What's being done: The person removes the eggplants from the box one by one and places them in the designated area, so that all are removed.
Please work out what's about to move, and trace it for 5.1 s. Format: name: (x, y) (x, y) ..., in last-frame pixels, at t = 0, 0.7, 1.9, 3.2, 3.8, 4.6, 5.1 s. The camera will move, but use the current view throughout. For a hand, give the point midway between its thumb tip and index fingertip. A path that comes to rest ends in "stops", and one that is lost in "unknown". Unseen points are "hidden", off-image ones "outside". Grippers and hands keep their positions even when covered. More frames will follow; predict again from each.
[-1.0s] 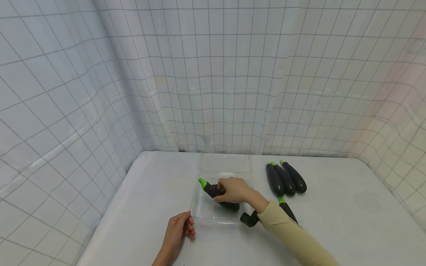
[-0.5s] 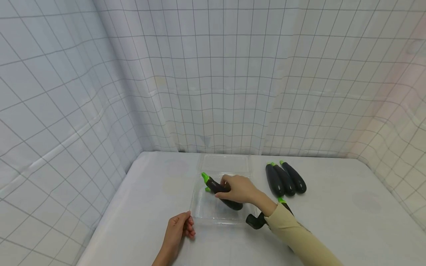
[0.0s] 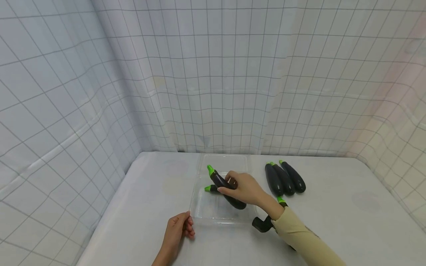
dark eggplant with green stem: (227, 189) (238, 183) (272, 189) (305, 220) stops
right hand: (215, 186) (227, 181) (262, 185) (292, 212) stops

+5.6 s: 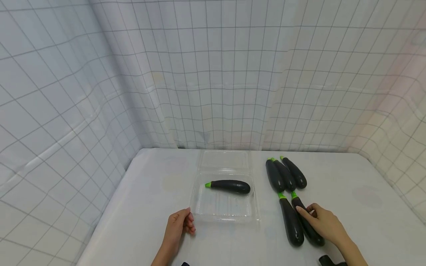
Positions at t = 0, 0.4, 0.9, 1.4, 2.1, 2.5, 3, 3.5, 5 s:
right hand: (296, 210) (295, 206) (291, 198) (269, 187) (231, 182) (222, 184) (216, 183) (215, 183) (216, 189)

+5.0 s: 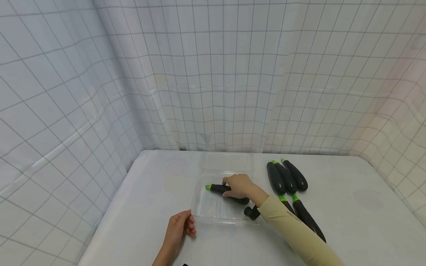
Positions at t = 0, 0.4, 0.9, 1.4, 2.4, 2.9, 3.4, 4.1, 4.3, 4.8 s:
dark eggplant with green stem: (228, 192) (227, 189) (228, 185) (239, 179) (283, 179) (308, 189) (318, 205) (321, 216) stops
right hand: (217, 190) (215, 187) (216, 182) (227, 175) (274, 174) (299, 181) (307, 198) (308, 207) stops

